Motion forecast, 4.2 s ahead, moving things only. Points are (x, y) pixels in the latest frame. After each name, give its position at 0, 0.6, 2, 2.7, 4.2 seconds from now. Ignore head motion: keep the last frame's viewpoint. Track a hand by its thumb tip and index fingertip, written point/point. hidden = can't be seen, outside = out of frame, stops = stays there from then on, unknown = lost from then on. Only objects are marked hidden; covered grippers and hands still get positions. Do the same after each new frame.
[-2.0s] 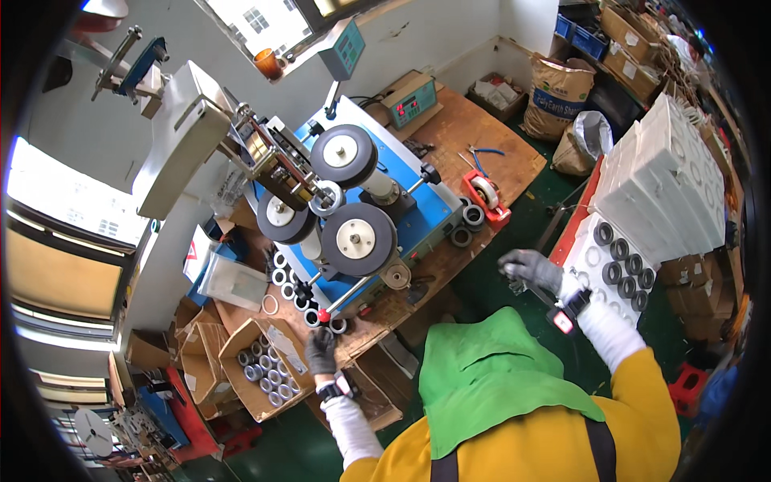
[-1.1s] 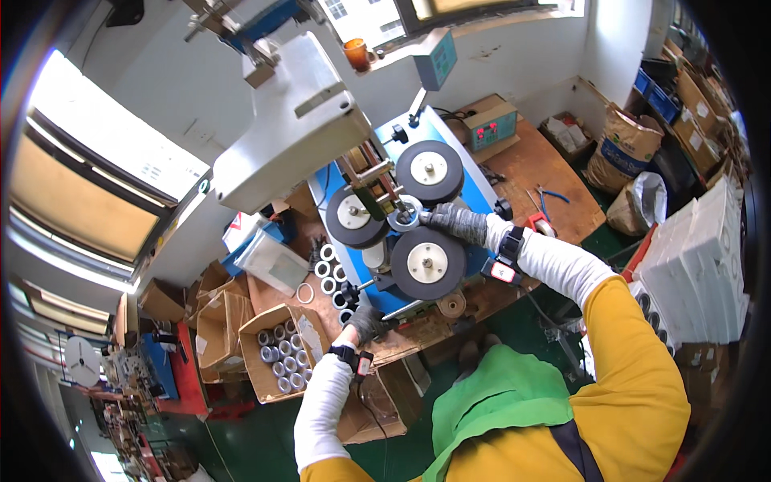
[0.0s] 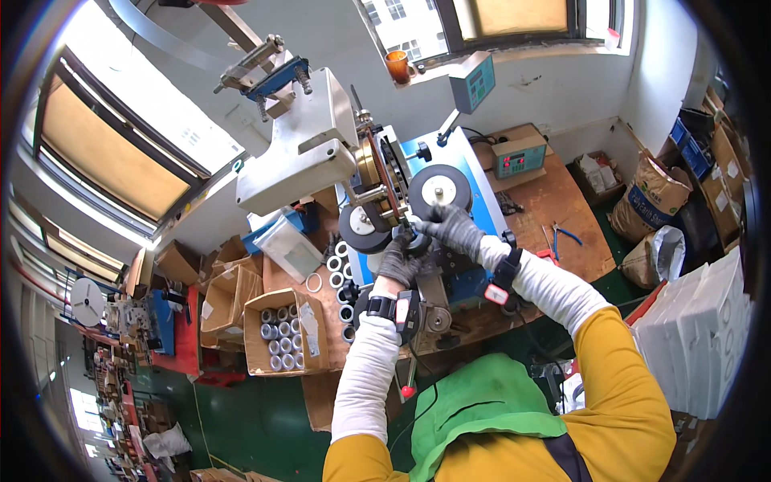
tape-wrapped ring core: (414, 240) (428, 264) (331, 357) hidden (342, 354)
left hand: (408, 233)/(412, 228) (430, 264)/(426, 253) (381, 342)/(380, 345) (525, 391)/(525, 388) (568, 444)/(574, 436)
right hand: (420, 227)/(428, 224) (427, 248)/(429, 236) (508, 411)/(501, 422) outside outside

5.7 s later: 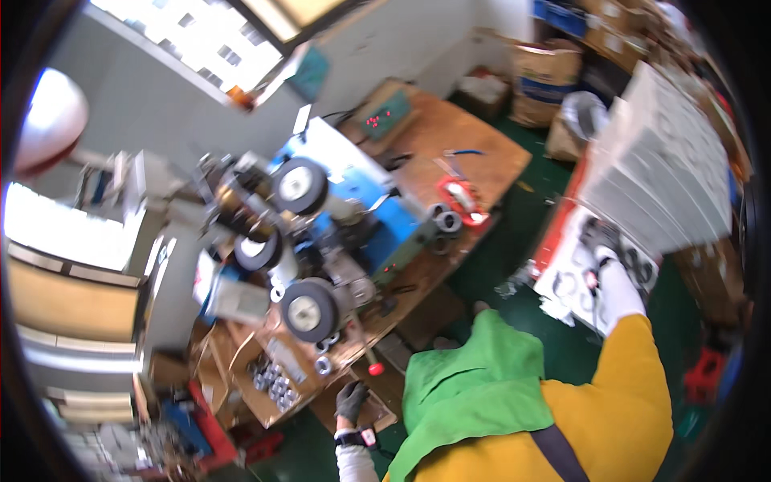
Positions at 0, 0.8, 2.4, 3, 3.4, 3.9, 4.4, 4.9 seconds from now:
dark gray ring core: (594, 231) (332, 261) (285, 240) (285, 231) stops
black roller on swing arm with red-knobbed lever: (307, 312) (307, 312) (307, 312) (332, 312) (335, 262) (319, 260) (313, 265) (313, 265)
left hand: (360, 385)/(361, 381) (343, 411)/(346, 409) (298, 244)/(303, 235) (373, 351)/(382, 351) (319, 315)/(323, 325) (306, 310)/(306, 309) (306, 316)/(295, 308) (287, 362)/(284, 354)
right hand: (584, 235)/(592, 227) (357, 269)/(332, 243) (311, 230)/(286, 224) (315, 216)/(290, 218) (316, 221)/(291, 218) (340, 181)/(323, 162) (222, 173)/(213, 154) (168, 175)/(168, 166)

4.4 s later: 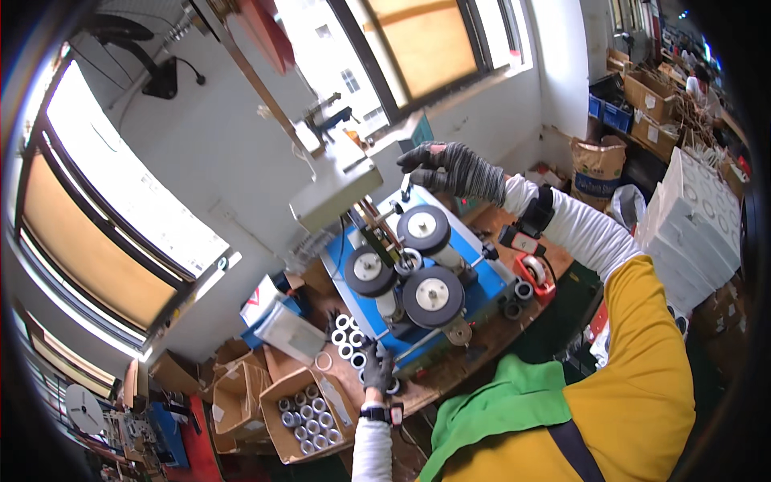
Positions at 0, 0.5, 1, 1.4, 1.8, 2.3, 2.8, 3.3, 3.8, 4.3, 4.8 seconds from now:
left hand: (386, 354)/(372, 346) (353, 395)/(349, 388) (416, 308)/(413, 297) (434, 300)/(432, 297) (413, 283)/(410, 282) (410, 274)/(406, 273) (399, 274)/(393, 272) (503, 307)/(502, 303) (513, 320)/(515, 316) (481, 374)/(488, 373) (495, 375)/(496, 377)
right hand: (415, 177)/(405, 162) (367, 157)/(366, 151) (431, 302)/(430, 297) (453, 307)/(449, 301) (451, 267)/(448, 264) (417, 246)/(414, 245) (404, 255)/(396, 251) (398, 252)/(394, 244) (411, 252)/(406, 243) (411, 246)/(406, 235) (415, 263)/(408, 254)

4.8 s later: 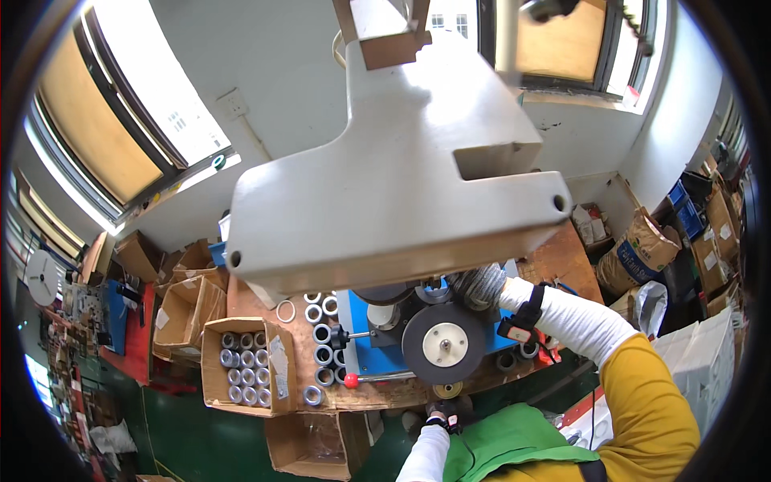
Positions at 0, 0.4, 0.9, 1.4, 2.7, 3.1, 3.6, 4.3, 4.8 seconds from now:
small metal snips: hidden hidden hidden (297, 435) (316, 439) (317, 444) (358, 449) (452, 446) (461, 455)
left hand: (454, 400)/(453, 401) (351, 420)/(349, 422) (304, 390)/(308, 391) (306, 434)/(310, 435) (318, 440)/(320, 437) (325, 443)/(327, 444) (331, 436)/(339, 432) (333, 402)/(330, 391) (331, 396)/(333, 384)
right hand: (448, 276)/(445, 262) (445, 263)/(448, 249) (434, 262)/(437, 251) (430, 254)/(434, 241) (435, 265)/(437, 258) (452, 239)/(452, 235) (533, 355)/(520, 360) (451, 450)/(444, 449) (458, 458)/(455, 459)

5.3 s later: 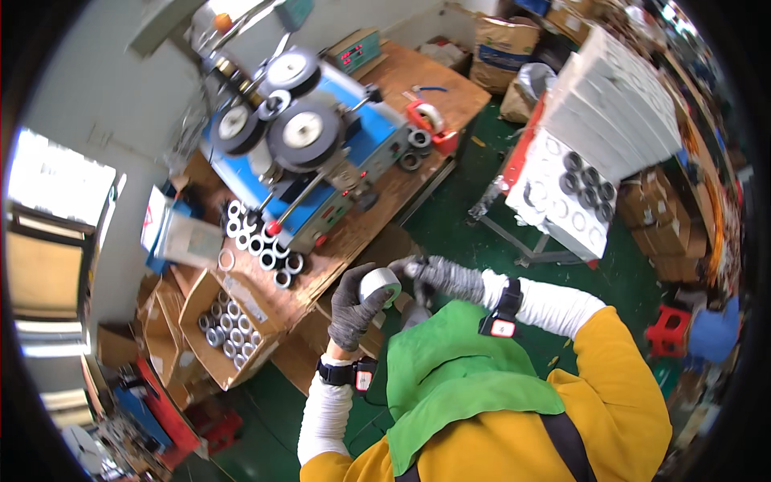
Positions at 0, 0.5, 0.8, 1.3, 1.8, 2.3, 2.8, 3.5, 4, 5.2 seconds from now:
tape-wrapped ring core: (379, 287) (516, 295) (537, 307) (504, 354) (329, 343) (180, 426) (265, 407) (300, 404) (302, 399) (306, 387)
small metal snips: (407, 264) (538, 306) (544, 334) (525, 298) (349, 296) (322, 330) (300, 360) (295, 397) (301, 397) (402, 245)
left hand: (391, 294)/(375, 269) (512, 294)/(501, 266) (534, 305)/(520, 271) (492, 350)/(479, 318) (319, 351)/(323, 323) (187, 442)/(179, 430) (266, 407)/(258, 399) (297, 402)/(298, 396) (300, 397)/(300, 390) (294, 385)/(298, 378)
right hand: (411, 267)/(399, 275) (545, 325)/(535, 321) (547, 352)/(540, 348) (515, 324)/(499, 325) (342, 337)/(340, 338) (342, 349)/(324, 325) (306, 352)/(312, 359) (304, 383)/(311, 392) (304, 386)/(311, 396) (404, 243)/(401, 244)

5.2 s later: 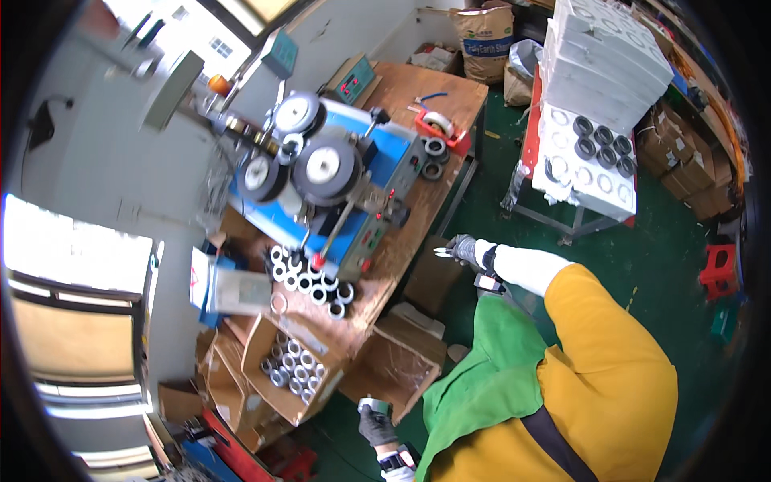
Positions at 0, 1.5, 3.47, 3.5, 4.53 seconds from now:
tape-wrapped ring core: (375, 407) (404, 306) (412, 238) (414, 235) (444, 209)
small metal snips: (443, 252) (329, 128) (329, 128) (329, 128) hidden
left hand: (363, 407)/(366, 401) (400, 298)/(401, 300) (416, 237)/(414, 238) (418, 235)/(417, 236) (442, 216)/(435, 211)
right hand: (445, 250)/(443, 252) (458, 139)/(462, 135) (444, 205)/(445, 206) (442, 208)/(444, 207) (438, 210)/(439, 203)

